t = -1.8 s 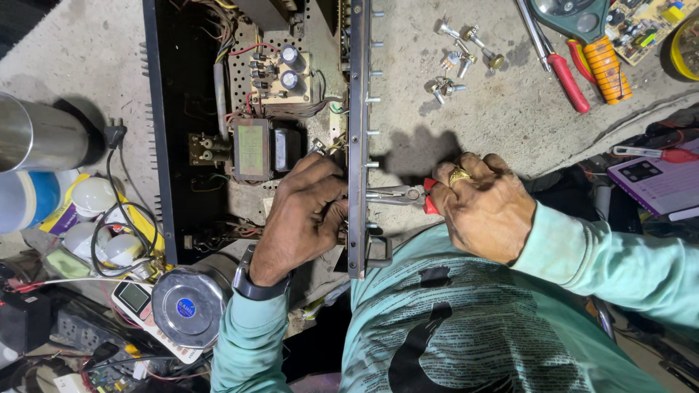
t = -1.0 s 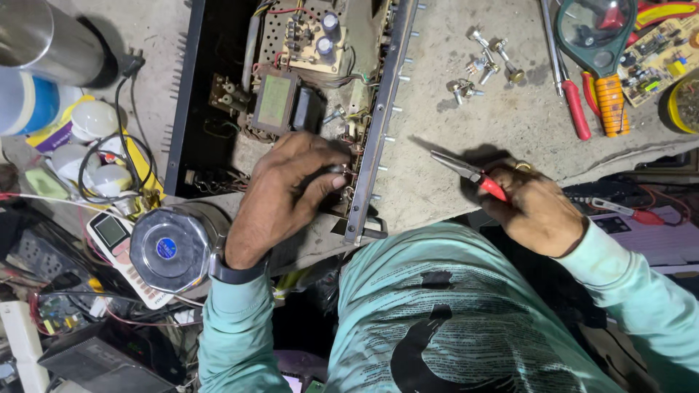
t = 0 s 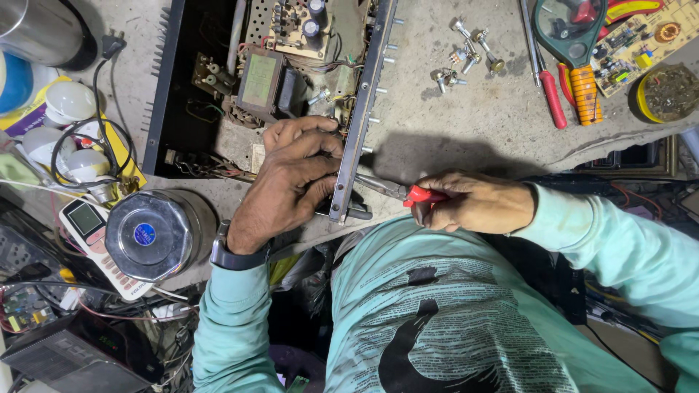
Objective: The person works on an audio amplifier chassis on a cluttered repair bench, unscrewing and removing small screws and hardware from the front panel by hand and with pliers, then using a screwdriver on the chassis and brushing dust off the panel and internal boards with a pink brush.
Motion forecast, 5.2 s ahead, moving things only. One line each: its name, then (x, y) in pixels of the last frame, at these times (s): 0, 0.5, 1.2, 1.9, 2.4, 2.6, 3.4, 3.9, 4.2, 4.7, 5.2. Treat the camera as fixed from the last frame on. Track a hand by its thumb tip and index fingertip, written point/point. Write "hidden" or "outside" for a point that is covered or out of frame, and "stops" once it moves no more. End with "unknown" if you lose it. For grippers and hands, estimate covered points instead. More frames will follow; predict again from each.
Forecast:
red-handled needle-nose pliers: (406, 193) (408, 185) (452, 139) stops
right hand: (431, 228)/(428, 226) (430, 205)/(434, 191) (362, 174)/(356, 179) (365, 179)/(366, 176) (360, 184)/(360, 176) (362, 179)/(359, 184) (353, 187)/(353, 179) (354, 187)/(353, 179) (359, 176)/(355, 184) (357, 179)/(354, 179) (359, 185)/(360, 173)

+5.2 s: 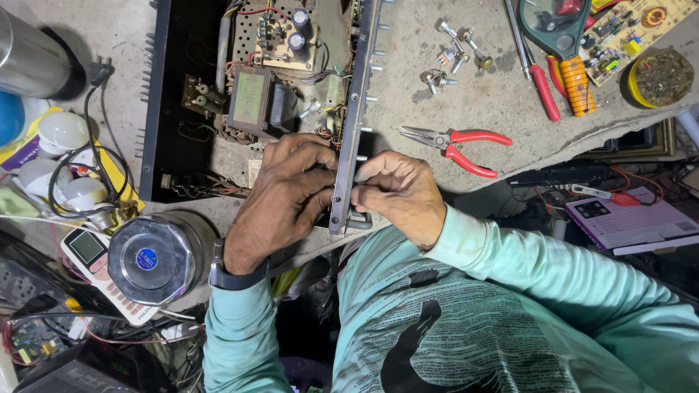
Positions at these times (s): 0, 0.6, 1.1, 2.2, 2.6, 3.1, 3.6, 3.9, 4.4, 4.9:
tarnished metal potentiometer: hidden (328, 184) (292, 185) (307, 175) (313, 175) (298, 178) (294, 163) (291, 160) (294, 157) (303, 152)
left hand: (337, 202)/(343, 181) (330, 198)/(328, 177) (288, 185)/(290, 178) (306, 190)/(294, 171) (305, 187)/(297, 165) (284, 190)/(271, 170) (286, 170)/(280, 152) (290, 166)/(285, 153) (291, 167)/(279, 152) (503, 95)/(492, 86)
right hand: (359, 193)/(359, 181) (358, 191)/(353, 184) (353, 192)/(351, 183) (370, 174)/(366, 158) (384, 168)/(376, 153) (418, 152)/(405, 148) (433, 168)/(423, 164) (468, 139)/(458, 137) (522, 97)/(514, 94) (563, 111)/(540, 107)

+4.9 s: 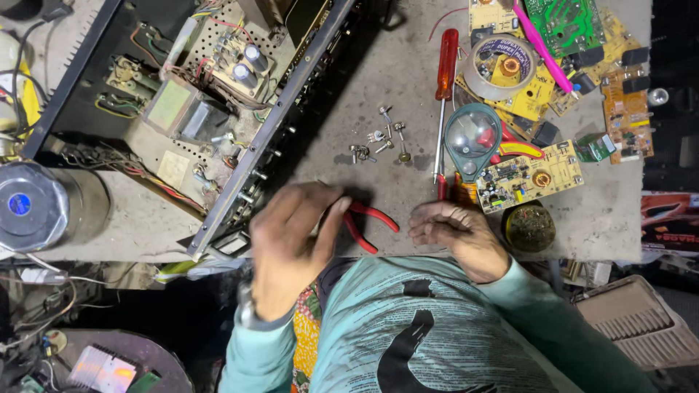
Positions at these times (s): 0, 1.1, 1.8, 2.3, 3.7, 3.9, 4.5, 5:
shiny silver potentiometer: (384, 146) hidden (416, 207) (282, 231) (168, 218) (165, 215) (170, 211) (165, 207)
left hand: (336, 214)/(330, 204) (390, 155)/(390, 146) (413, 238)/(402, 218) (277, 254)/(267, 231) (161, 227)/(171, 207) (176, 238)/(173, 207) (191, 233)/(196, 219) (181, 222)/(192, 209)
right hand: (431, 230)/(418, 218) (431, 214)/(422, 214) (424, 195)/(418, 207) (394, 210)/(386, 228) (327, 235)/(324, 240) (331, 232)/(328, 230) (313, 211)/(322, 193) (328, 213)/(334, 201)

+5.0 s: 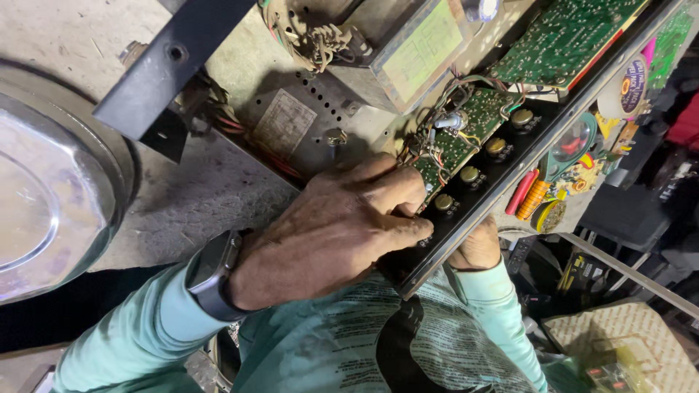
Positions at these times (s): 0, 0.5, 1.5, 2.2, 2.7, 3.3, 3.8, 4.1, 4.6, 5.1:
shiny silver potentiometer: (424, 237) (421, 237) (412, 224) hidden hidden hidden hidden hidden hidden hidden
small metal nut: hidden hidden hidden hidden hidden hidden (375, 216) (373, 220) (400, 216) (423, 213)
left hand: (410, 244)/(429, 231) (417, 238)/(407, 234) (404, 235)/(389, 234) (399, 226)/(391, 216) (384, 220)/(369, 223) (379, 220)/(380, 204) (376, 222)/(386, 202) (339, 226)/(369, 219) (385, 281)/(387, 236) (378, 284)/(391, 242)
right hand: (452, 201)/(450, 184) (441, 241)/(434, 238) (425, 241)/(420, 227) (406, 226)/(402, 222) (401, 223)/(398, 220) (384, 225)/(381, 223) (381, 225)/(377, 224) (380, 231)/(374, 227) (380, 233)/(379, 223) (432, 221)/(432, 194)

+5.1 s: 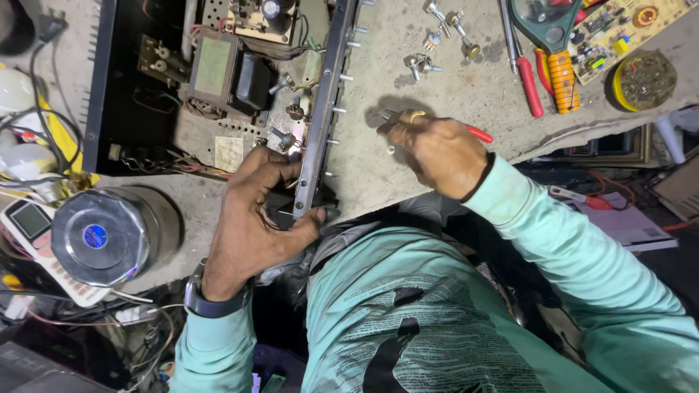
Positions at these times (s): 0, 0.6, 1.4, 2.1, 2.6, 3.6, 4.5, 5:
small metal nut: (391, 150) (363, 160) (324, 174) (323, 174) (316, 175) (318, 173) (329, 170) hidden
left hand: (314, 215)/(303, 174) (312, 216)/(299, 170) (312, 218)/(301, 170) (309, 219)/(297, 168) (306, 219)/(297, 171) (306, 220)/(296, 170) (313, 218)/(294, 175) (311, 217)/(290, 170)
right hand: (411, 153)/(383, 128) (403, 164)/(410, 160) (333, 180)/(328, 169) (326, 184)/(331, 170) (323, 181)/(327, 165) (318, 183)/(322, 166) (333, 177)/(334, 164) (328, 165)/(327, 166)

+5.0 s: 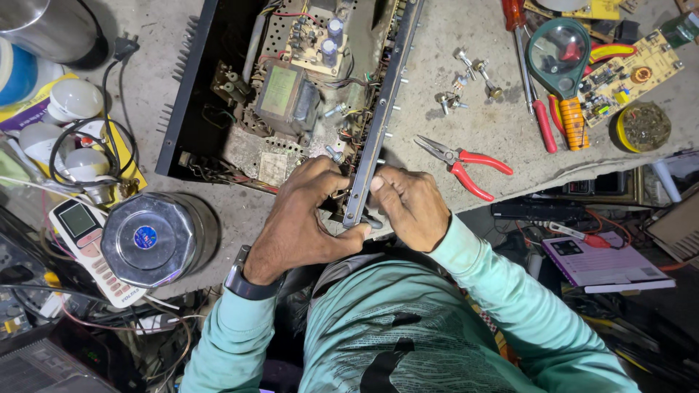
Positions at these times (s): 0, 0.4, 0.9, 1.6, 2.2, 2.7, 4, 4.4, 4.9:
red-handled needle-nose pliers: (457, 159) (457, 159) (457, 159) (457, 159) (457, 159) (457, 159) (457, 159) (450, 164) (467, 193)
left hand: (360, 231)/(346, 187) (358, 233)/(346, 186) (357, 235)/(350, 187) (353, 236)/(352, 188) (352, 234)/(349, 188) (351, 233)/(349, 189) (352, 233)/(343, 184) (338, 198)/(344, 176) (340, 195)/(343, 181)
right hand: (375, 186)/(371, 187) (373, 189)/(371, 195) (374, 189)/(376, 197) (365, 192)/(369, 201) (363, 189)/(363, 198) (363, 204)/(359, 191) (359, 196)/(354, 205) (454, 189)/(476, 149) (457, 231)/(433, 185)

